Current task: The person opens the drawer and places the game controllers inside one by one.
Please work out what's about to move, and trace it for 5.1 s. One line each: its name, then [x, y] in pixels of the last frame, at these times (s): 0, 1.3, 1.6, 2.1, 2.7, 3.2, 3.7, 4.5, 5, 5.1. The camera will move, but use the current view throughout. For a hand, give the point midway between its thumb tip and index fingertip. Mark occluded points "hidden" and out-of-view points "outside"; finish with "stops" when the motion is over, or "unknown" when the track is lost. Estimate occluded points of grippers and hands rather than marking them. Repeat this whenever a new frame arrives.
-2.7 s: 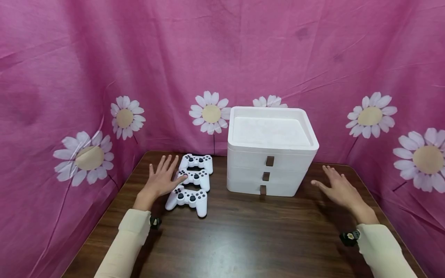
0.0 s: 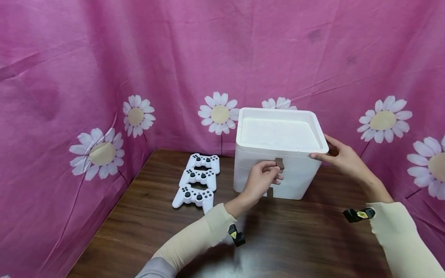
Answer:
white plastic drawer with brown tab: [280, 161] [281, 162] [280, 166] [284, 173] [286, 181] stops
left hand: [285, 167] [294, 170] [295, 175] [297, 187] [301, 203] [301, 213] [300, 213] [267, 198] [234, 168] [228, 164]

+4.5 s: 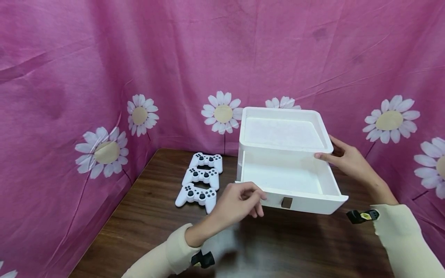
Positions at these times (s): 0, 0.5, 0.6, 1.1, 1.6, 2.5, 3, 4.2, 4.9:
white game controller: [196, 196] [196, 196] [196, 196] [196, 196] [196, 196] [199, 196] [199, 195] [200, 182] [206, 166]
left hand: [269, 198] [237, 168] [231, 164] [216, 164] [213, 182] [204, 198] [203, 198] [205, 184] [212, 166]

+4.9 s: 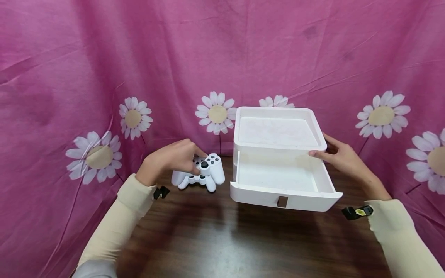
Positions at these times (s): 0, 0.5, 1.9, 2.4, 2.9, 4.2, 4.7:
white game controller: [199, 168] [208, 154] [249, 148] [266, 151] [282, 160] [282, 173] [282, 173]
left hand: [207, 167] [216, 153] [255, 148] [272, 149] [289, 158] [292, 174] [292, 173]

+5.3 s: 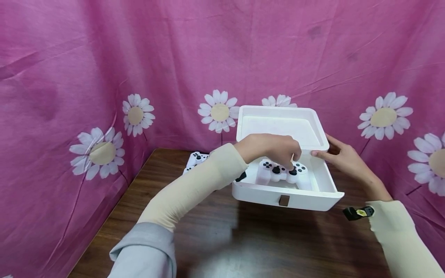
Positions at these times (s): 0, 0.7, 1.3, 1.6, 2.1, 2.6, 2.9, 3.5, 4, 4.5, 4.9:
left hand: [299, 168] [295, 172] [286, 186] [285, 195] [283, 207] [286, 210] [288, 213] [296, 217] [302, 208] [300, 205] [299, 195]

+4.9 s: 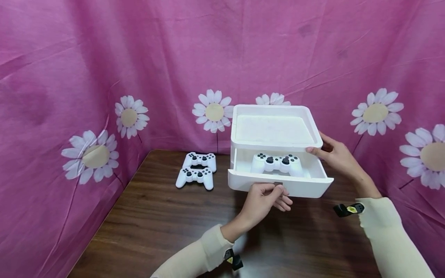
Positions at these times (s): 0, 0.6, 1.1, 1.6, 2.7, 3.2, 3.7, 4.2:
white plastic drawer with brown tab: [279, 178] [278, 169] [275, 161] [274, 156] stops
left hand: [293, 193] [292, 180] [289, 169] [287, 162] [278, 169] [271, 181] [277, 183] [283, 178]

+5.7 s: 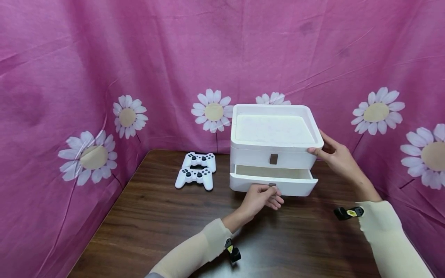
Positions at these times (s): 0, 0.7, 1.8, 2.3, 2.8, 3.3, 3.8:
white plastic drawer with brown tab: [273, 181] [275, 187] [277, 193] stops
left hand: [287, 195] [290, 209] [291, 223] [279, 222] [256, 195] [224, 160] [211, 158]

